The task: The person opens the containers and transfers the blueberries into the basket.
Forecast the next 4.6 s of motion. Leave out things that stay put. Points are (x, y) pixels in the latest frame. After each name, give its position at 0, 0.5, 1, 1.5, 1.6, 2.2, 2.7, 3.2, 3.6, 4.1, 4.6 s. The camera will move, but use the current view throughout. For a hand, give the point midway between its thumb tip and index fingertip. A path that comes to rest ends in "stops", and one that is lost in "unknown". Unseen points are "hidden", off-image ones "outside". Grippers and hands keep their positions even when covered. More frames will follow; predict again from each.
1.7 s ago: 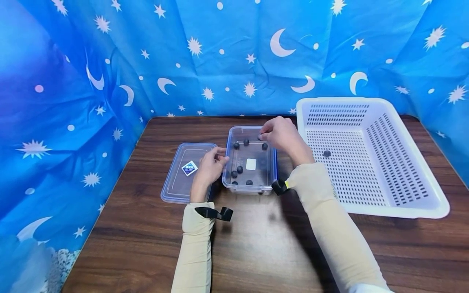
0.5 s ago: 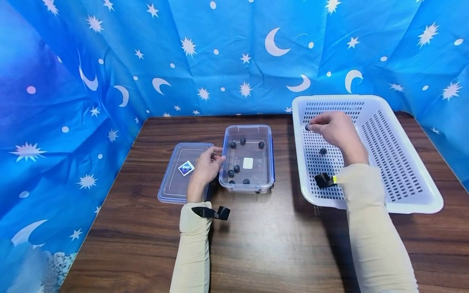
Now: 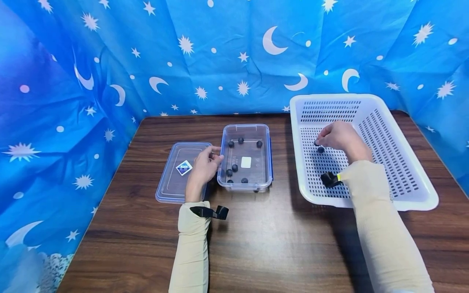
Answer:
dark blueberry: (317, 142) (331, 186) stops
right hand: (316, 142) (318, 148) (318, 144) (315, 136) (313, 134) (289, 126) (270, 130) (252, 139) (238, 151) (233, 163) (230, 167)

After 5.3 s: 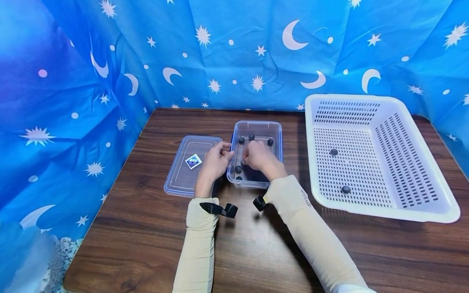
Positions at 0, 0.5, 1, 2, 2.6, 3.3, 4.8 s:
dark blueberry: (244, 162) (245, 156) (252, 147) (298, 133) (324, 134) (334, 153) (331, 159)
right hand: (241, 162) (241, 154) (249, 146) (298, 131) (323, 134) (333, 152) (312, 131)

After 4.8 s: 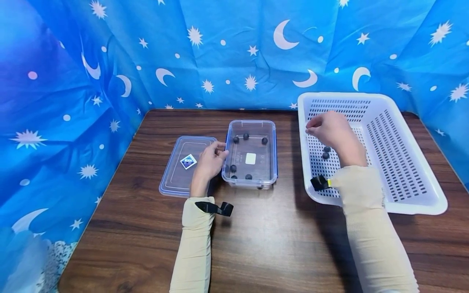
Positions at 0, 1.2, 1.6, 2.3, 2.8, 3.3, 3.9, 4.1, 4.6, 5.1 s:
dark blueberry: (236, 140) (236, 140) (236, 140) (236, 140) (236, 140) (235, 141) (237, 137) (237, 133) (242, 127) (255, 122)
right hand: (305, 129) (251, 133) (246, 135) (236, 136) (235, 138) (234, 139) (234, 136) (234, 131) (238, 125) (253, 119)

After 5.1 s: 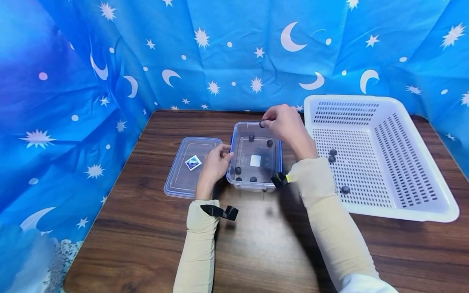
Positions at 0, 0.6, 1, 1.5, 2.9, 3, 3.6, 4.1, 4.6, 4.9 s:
dark blueberry: (262, 124) (291, 122) (309, 123) (334, 128) (346, 165) stops
right hand: (261, 121) (289, 120) (308, 121) (333, 125) (346, 138) (345, 136) (319, 126) (286, 125) (262, 134) (250, 146)

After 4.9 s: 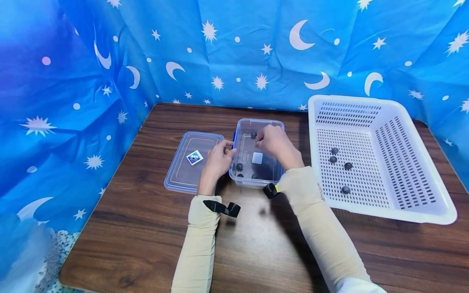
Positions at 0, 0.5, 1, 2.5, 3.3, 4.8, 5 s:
dark blueberry: (240, 167) (240, 167) (239, 167) (263, 143) (319, 133) (336, 180) (336, 180)
right hand: (254, 143) (240, 161) (237, 166) (262, 142) (317, 134) (337, 148) (332, 144)

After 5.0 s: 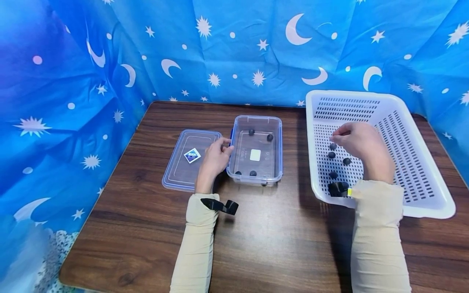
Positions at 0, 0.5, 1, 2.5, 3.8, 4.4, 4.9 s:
dark blueberry: (251, 132) (251, 132) (251, 132) (250, 131) (248, 126) (257, 118) (288, 117)
right hand: (330, 140) (304, 128) (281, 126) (250, 131) (247, 128) (256, 120) (287, 118)

